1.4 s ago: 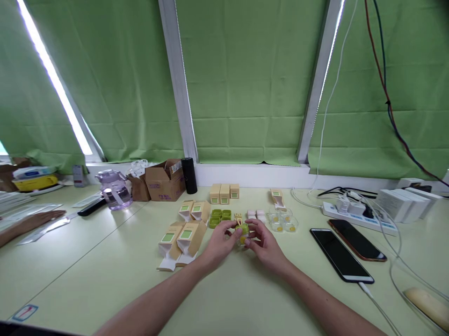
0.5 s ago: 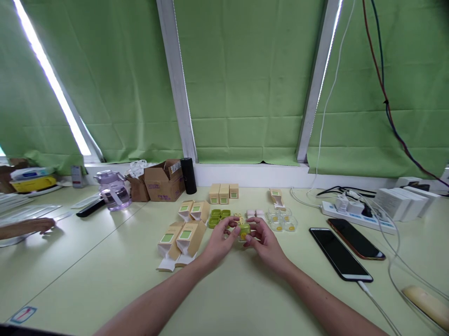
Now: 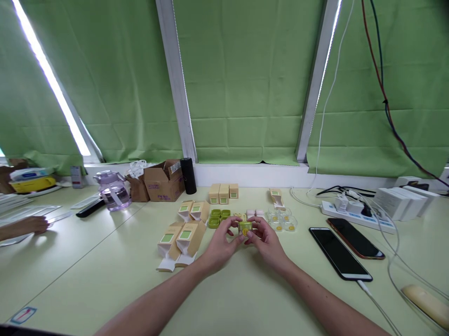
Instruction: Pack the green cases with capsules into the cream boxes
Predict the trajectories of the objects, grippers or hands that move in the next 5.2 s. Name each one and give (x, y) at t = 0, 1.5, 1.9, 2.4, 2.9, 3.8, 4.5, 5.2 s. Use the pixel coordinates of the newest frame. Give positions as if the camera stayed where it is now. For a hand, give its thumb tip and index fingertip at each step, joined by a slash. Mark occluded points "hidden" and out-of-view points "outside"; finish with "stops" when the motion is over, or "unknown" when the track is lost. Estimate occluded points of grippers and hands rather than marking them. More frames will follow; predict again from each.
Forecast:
clear capsule case with green lid: (245, 230) (253, 222) (250, 223) (247, 228) (241, 230) (243, 241) (246, 244) (246, 244)
cream box with green label: (276, 197) (276, 197) (276, 197) (276, 197) (276, 197) (276, 197) (273, 193) (251, 185)
left hand: (246, 235)/(242, 222) (241, 230)/(242, 222) (244, 235)/(241, 218) (244, 239)/(242, 218) (242, 238)/(242, 223) (248, 251)/(248, 234) (248, 246)/(247, 229) (232, 213)/(232, 206)
right hand: (247, 231)/(247, 222) (261, 222)/(259, 214) (252, 229)/(261, 212) (247, 236)/(257, 214) (255, 226)/(255, 215) (273, 201)/(273, 205) (274, 201)/(272, 204) (258, 206)/(251, 194)

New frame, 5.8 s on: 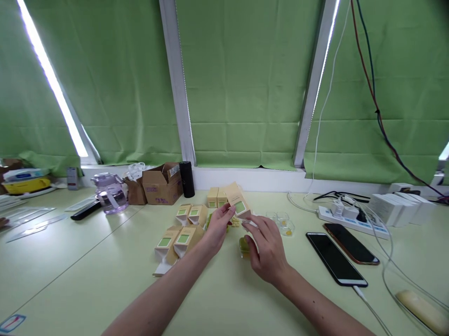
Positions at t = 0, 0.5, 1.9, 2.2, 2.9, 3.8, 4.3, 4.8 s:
cream box with green label: (237, 202) (247, 211) (234, 213) (238, 218) (243, 221) stops
left hand: (238, 206)/(239, 204) (244, 222)/(239, 206) (233, 224)/(229, 208) (234, 223)/(229, 208) unknown
right hand: (250, 236)/(241, 221) (255, 227)/(258, 208) (259, 235)/(260, 216) (258, 236)/(253, 219) (258, 231)/(251, 219) (254, 235)/(250, 219) stops

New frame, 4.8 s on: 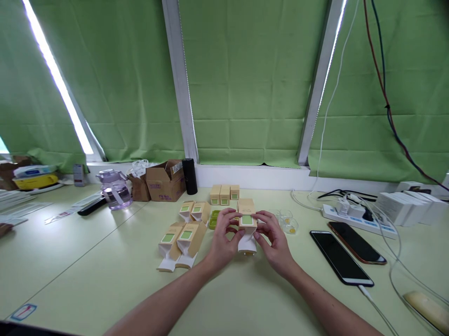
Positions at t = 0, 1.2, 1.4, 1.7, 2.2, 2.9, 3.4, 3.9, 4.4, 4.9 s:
left hand: (244, 229)/(242, 218) (252, 253)/(246, 210) (254, 248)/(245, 210) (250, 241)/(244, 211) (245, 235)/(240, 212) (244, 233)/(238, 215) (244, 231)/(238, 214) (245, 229)/(240, 214) stops

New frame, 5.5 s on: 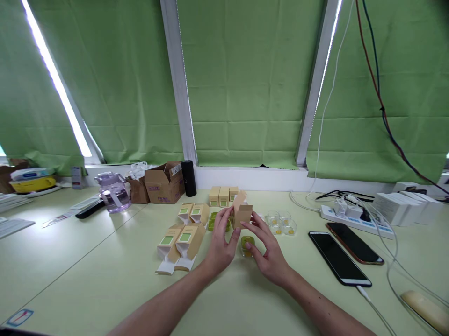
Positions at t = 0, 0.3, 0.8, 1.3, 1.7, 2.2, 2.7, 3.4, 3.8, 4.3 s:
clear capsule case with green lid: (248, 245) (248, 245) (247, 243) (257, 235) (257, 236) (257, 235) (258, 235) (254, 222) (251, 225) (249, 229)
cream box with green label: (242, 214) (233, 215) (232, 219) (241, 234) (241, 235) (240, 238) (242, 239) (246, 245) stops
left hand: (238, 227)/(234, 208) (238, 224)/(230, 211) (235, 225)/(227, 214) (236, 242)/(235, 222) (234, 231)/(235, 227) (233, 223)/(236, 220) (230, 234)/(233, 216) (234, 237)/(239, 219) stops
right hand: (248, 243)/(242, 224) (248, 246)/(239, 226) (251, 251)/(246, 237) (260, 241)/(257, 233) (260, 242)/(258, 235) (261, 241)/(258, 234) (262, 242)/(259, 235) (259, 229)/(258, 214) (255, 232)/(251, 218) (255, 234)/(249, 222)

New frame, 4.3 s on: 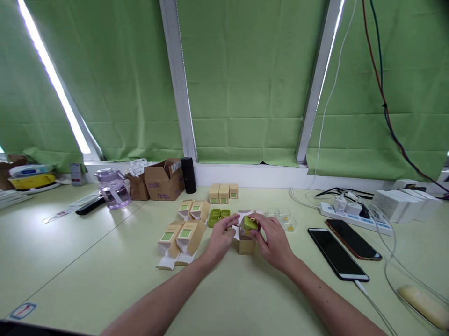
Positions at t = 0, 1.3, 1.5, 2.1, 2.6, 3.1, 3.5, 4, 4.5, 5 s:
clear capsule case with green lid: (249, 225) (245, 234) stops
left hand: (235, 233)/(240, 217) (235, 234)/(241, 217) (235, 234)/(241, 217) (235, 234)/(241, 217) (236, 233)/(242, 217) (236, 231)/(241, 217) (235, 227)/(241, 217) (237, 228)/(241, 217) (243, 227)/(241, 217) (246, 228)/(241, 218)
right hand: (254, 230)/(248, 219) (251, 231)/(248, 234) (251, 231)/(248, 234) (250, 232)/(248, 236) (251, 232)/(247, 236) (257, 225)/(253, 227) (262, 223)/(257, 222) (261, 225)/(258, 221) stops

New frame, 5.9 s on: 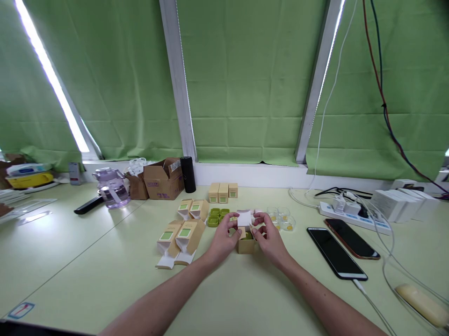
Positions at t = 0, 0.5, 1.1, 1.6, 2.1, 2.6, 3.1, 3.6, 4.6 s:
left hand: (245, 230)/(240, 217) (244, 230)/(240, 217) (243, 230)/(238, 217) (244, 231)/(239, 222) (244, 230)/(242, 227) (244, 230)/(241, 228) (239, 229)/(241, 227) (244, 225)/(244, 226) (243, 231)/(244, 226)
right hand: (253, 228)/(253, 218) (251, 230)/(252, 219) (250, 231)/(252, 219) (251, 231)/(252, 219) (251, 231)/(252, 219) (256, 228)/(254, 223) (253, 234)/(253, 235) (254, 237)/(253, 239) (255, 240)/(255, 244)

